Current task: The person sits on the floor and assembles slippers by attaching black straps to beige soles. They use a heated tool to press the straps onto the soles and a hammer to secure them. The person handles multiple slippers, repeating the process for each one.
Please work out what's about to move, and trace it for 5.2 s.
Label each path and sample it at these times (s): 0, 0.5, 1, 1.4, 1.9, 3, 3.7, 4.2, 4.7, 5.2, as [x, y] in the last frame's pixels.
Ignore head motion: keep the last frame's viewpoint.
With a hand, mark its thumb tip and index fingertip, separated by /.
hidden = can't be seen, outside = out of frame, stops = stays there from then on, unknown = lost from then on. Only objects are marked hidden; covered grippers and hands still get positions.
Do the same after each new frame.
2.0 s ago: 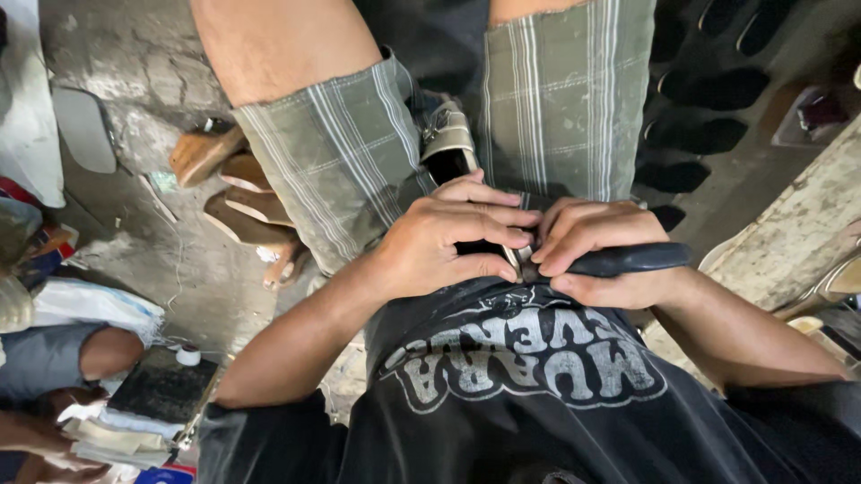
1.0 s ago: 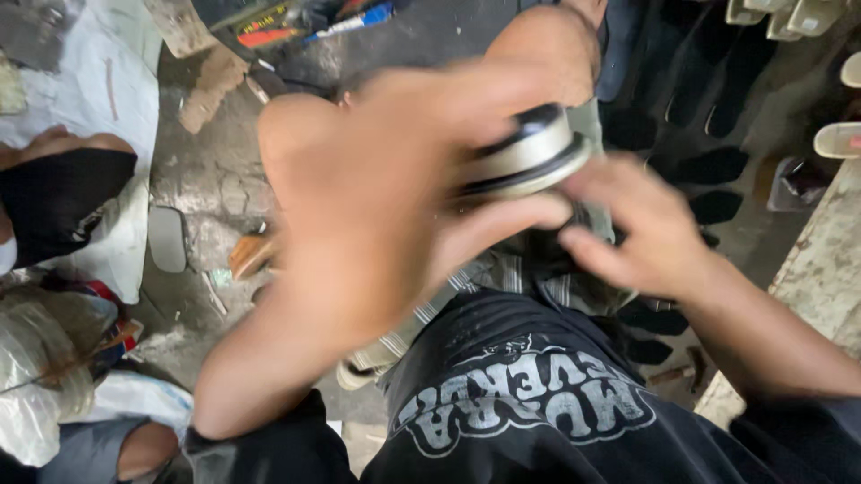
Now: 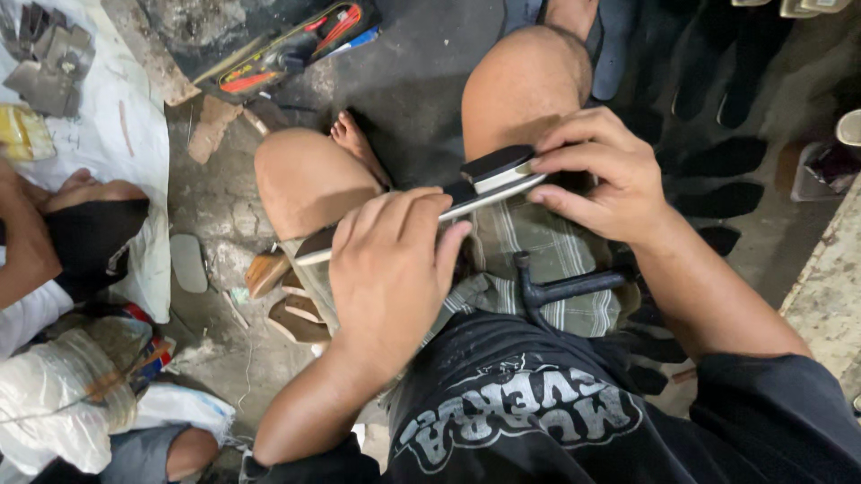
beige buckle sandal: [428, 208] [429, 219] [438, 223] [422, 219] [384, 194] [501, 113] outside hidden hidden hidden
black rubber outsole: [522, 13] [522, 13] [522, 13] [522, 13] [522, 13] [522, 13] [522, 13] [522, 13] [522, 13] [544, 34]
left hand: [466, 228]/[445, 203] [469, 229]/[455, 212] [458, 260]/[414, 189] [350, 258]/[345, 200] [301, 201]/[391, 154] [441, 212]/[422, 97] [691, 64]/[679, 53] [713, 3]/outside [736, 15]/[723, 5] [709, 46]/[700, 43]
right hand: [531, 196]/[539, 172] [503, 224]/[500, 193] [489, 223]/[484, 198] [463, 219]/[458, 194] [462, 240]/[468, 205] [490, 242]/[518, 179] outside unknown

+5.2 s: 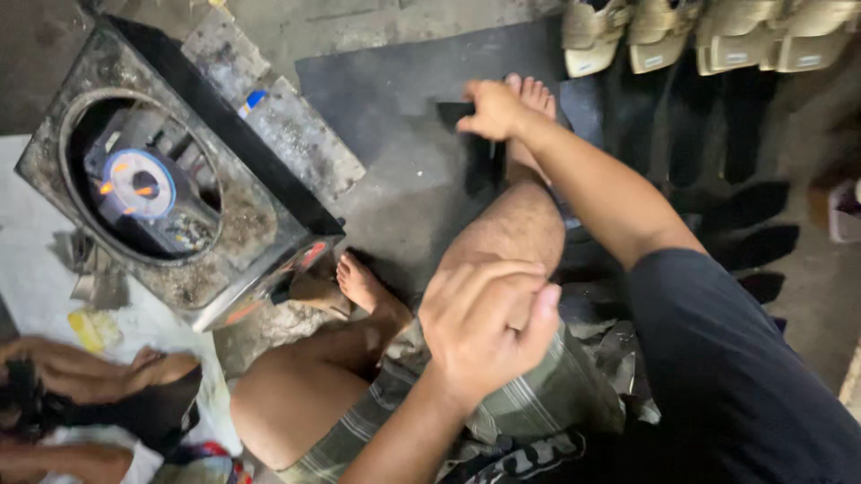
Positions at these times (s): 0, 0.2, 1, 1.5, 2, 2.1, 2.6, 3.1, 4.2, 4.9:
black rubber outsole: [474, 137] [422, 158] [145, 389] [155, 262] [204, 291] [240, 303] [170, 277] [158, 274] [502, 376] [502, 376]
beige buckle sandal: outside outside outside outside outside outside outside outside outside [264, 414]
left hand: [546, 285]/[532, 292] [494, 307]/[418, 278] [115, 382]/[89, 339] [168, 301]/[131, 303] [237, 315]/[185, 314] [253, 317]/[212, 319] [223, 303]/[177, 314] [213, 307]/[167, 321] [458, 421]/[457, 391] outside/[243, 385]
right hand: [458, 128]/[471, 96] [432, 174]/[454, 145] [261, 356]/[226, 335] [239, 240]/[210, 219] [277, 259]/[247, 236] [286, 273]/[249, 258] [272, 275]/[211, 266] [302, 233]/[293, 199] [807, 183]/[819, 156] [347, 452]/[317, 427]

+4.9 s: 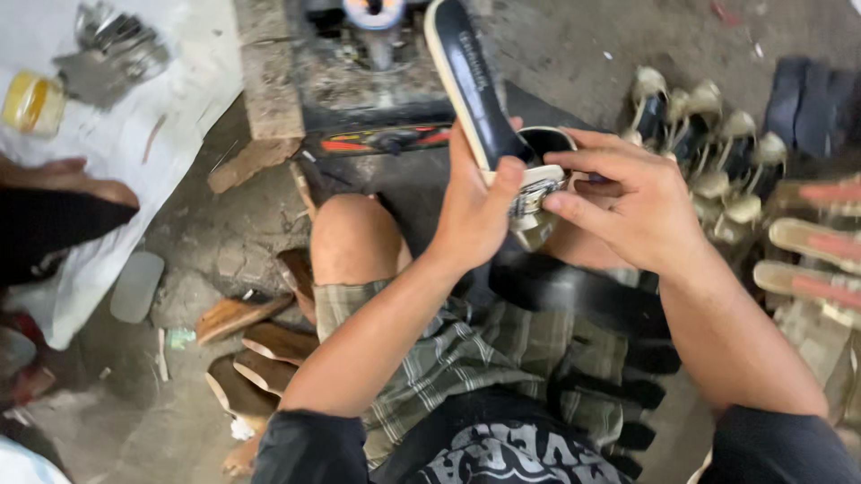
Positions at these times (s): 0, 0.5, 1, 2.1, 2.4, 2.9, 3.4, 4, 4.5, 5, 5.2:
black rubber outsole: [579, 293] [579, 293] [579, 293] [589, 275] [695, 292] [575, 350] [551, 352] [543, 356] [530, 348] [580, 301] [564, 311]
beige buckle sandal: [500, 134] [413, 71] [362, 34] [530, 262] [543, 313] [533, 326] [529, 329] [519, 330] [511, 299] [566, 282] [556, 290]
left hand: [514, 164]/[486, 108] [536, 203]/[495, 171] [528, 196]/[494, 168] [505, 215]/[501, 160] [523, 267]/[525, 224] [510, 270]/[514, 238] [482, 308]/[530, 254] [540, 320]/[531, 263] [495, 295]/[493, 254] [537, 375]/[524, 310] [557, 330]/[541, 331]

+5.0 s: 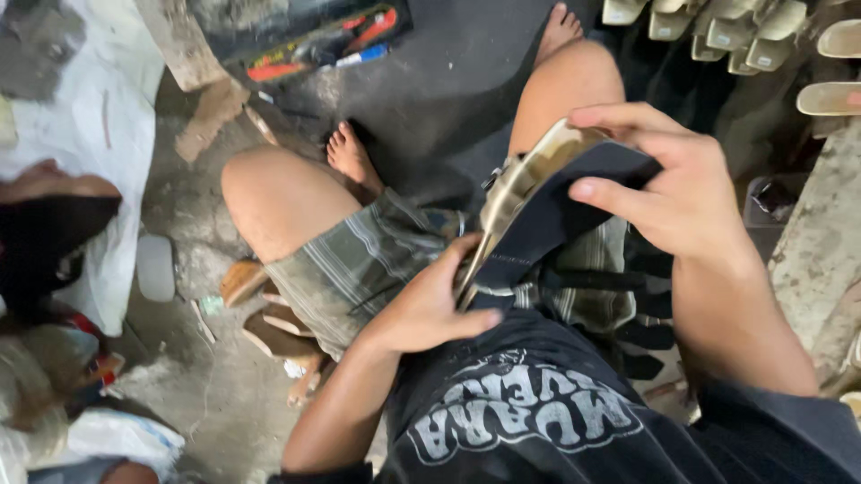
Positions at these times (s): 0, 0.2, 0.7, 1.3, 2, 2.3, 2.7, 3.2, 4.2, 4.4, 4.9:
black rubber outsole: [552, 215] [536, 229] [538, 239] [525, 259] [548, 263] [570, 245] hidden hidden hidden hidden hidden
beige buckle sandal: [518, 202] [509, 212] [506, 223] [514, 236] [527, 240] [539, 236] [509, 174] [491, 169] [523, 184] [515, 191] [498, 172]
left hand: [500, 308]/[487, 238] [523, 255]/[515, 254] [514, 277]/[494, 220] [506, 246]/[497, 218] [552, 238]/[520, 235] [476, 213]/[496, 179] [487, 204]/[489, 179] [483, 180]/[474, 158] [476, 198]/[477, 171] [465, 199]/[474, 167] [430, 170]/[440, 125]
right hand: [583, 192]/[588, 155] [558, 196]/[560, 148] [583, 191]/[581, 179] [555, 237]/[569, 214] [561, 223]/[555, 212] [634, 177]/[603, 183] [572, 170]/[549, 144] [520, 178]/[518, 162] [583, 163]/[597, 153] [582, 169]/[586, 168] [610, 175]/[586, 162]

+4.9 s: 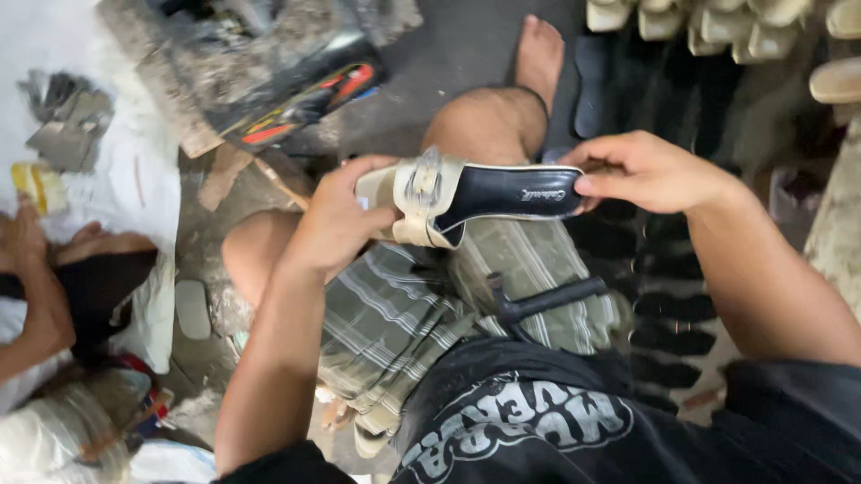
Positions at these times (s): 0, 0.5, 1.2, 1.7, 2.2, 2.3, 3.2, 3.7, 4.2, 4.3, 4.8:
black hammer: [542, 301] [542, 301] [542, 301] [505, 278] [507, 300] [501, 296] [492, 272] [488, 283] [484, 246] [485, 257] [498, 281]
beige buckle sandal: [464, 195] outside [294, 71] [372, 255] [395, 294] [395, 290] [403, 289] [401, 291] [395, 276] [394, 275] [401, 282]
left hand: [396, 205]/[399, 162] [312, 120]/[293, 112] [244, 89]/[208, 81] [382, 249]/[312, 176] [421, 330]/[369, 238] [422, 328]/[371, 238] [422, 315]/[384, 239] [419, 318]/[384, 244] [408, 290]/[355, 209] [412, 288]/[365, 216] [424, 304]/[389, 239]
right hand: [577, 179]/[554, 169] outside/[324, 20] [400, 120]/[398, 97] [522, 303]/[484, 281] [472, 324]/[463, 309] [464, 323]/[457, 310] [453, 306]/[444, 291] [447, 297]/[444, 283] [445, 275]/[436, 260] [445, 281]/[437, 267] [454, 300]/[444, 287]

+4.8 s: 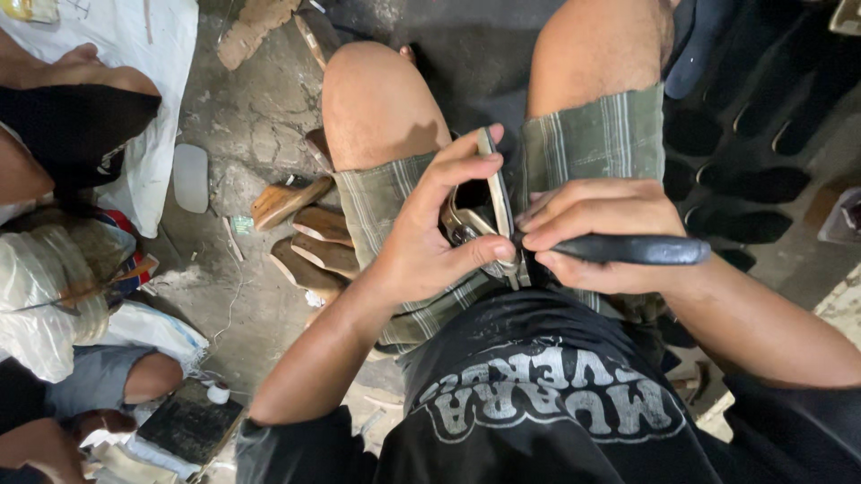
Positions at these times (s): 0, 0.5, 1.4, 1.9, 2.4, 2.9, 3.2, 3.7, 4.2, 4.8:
black hammer: [616, 249] [622, 252] [657, 306] [611, 315] [611, 308] [603, 287] [601, 292] [612, 301] [614, 317] [629, 300]
black rubber outsole: [514, 222] hidden hidden hidden hidden hidden hidden [507, 229] [500, 238] [525, 250]
beige buckle sandal: [491, 222] [493, 237] [508, 258] [495, 269] [493, 269] [495, 272] [493, 263] [495, 236] [486, 244] [508, 244]
left hand: [510, 253]/[492, 167] [502, 237]/[502, 193] [525, 313]/[537, 213] [512, 321]/[528, 270] [518, 333]/[534, 279] [512, 331]/[524, 241] [511, 331]/[530, 257] [524, 276]/[502, 212] [510, 319]/[482, 180] [537, 354]/[533, 215]
right hand: [545, 257]/[541, 240] [546, 254]/[547, 236] [577, 314]/[574, 301] [551, 322]/[548, 311] [558, 334]/[549, 320] [551, 318]/[539, 301] [553, 327]/[541, 314] [551, 299]/[567, 260] [558, 336]/[555, 309] [567, 333]/[561, 319]

